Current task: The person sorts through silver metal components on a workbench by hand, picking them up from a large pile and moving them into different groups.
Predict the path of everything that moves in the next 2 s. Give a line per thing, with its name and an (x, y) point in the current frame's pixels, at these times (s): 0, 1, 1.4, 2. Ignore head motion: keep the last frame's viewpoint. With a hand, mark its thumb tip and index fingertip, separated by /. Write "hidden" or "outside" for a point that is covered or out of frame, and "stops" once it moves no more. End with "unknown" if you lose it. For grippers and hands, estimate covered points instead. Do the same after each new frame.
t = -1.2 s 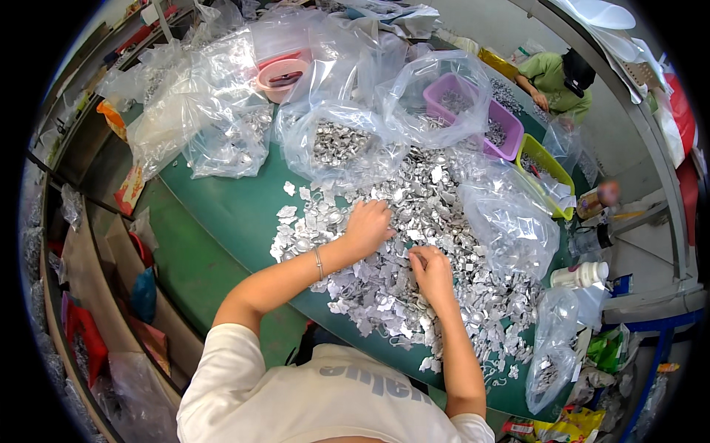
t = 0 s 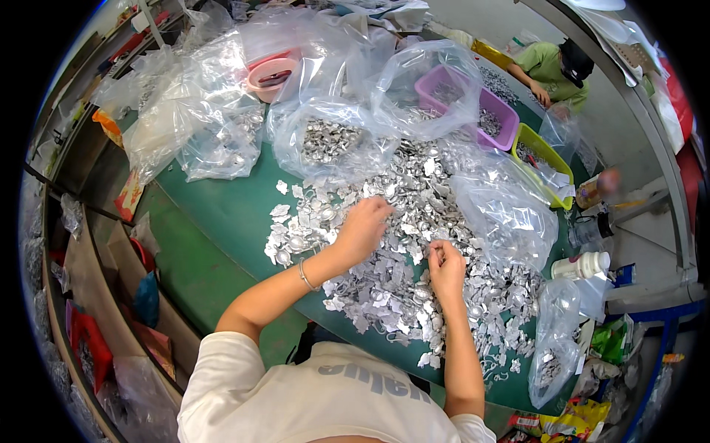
small silver metal piece: (392, 210) (402, 250) (406, 259) (416, 271)
small silver metal piece: hidden (430, 221) (435, 255) (423, 266)
left hand: (385, 227)/(393, 211) (399, 249)/(402, 248) (406, 262)/(406, 263) (415, 278)/(420, 262)
right hand: (432, 249)/(433, 248) (432, 226)/(434, 224) (436, 256)/(440, 256) (419, 271)/(416, 274)

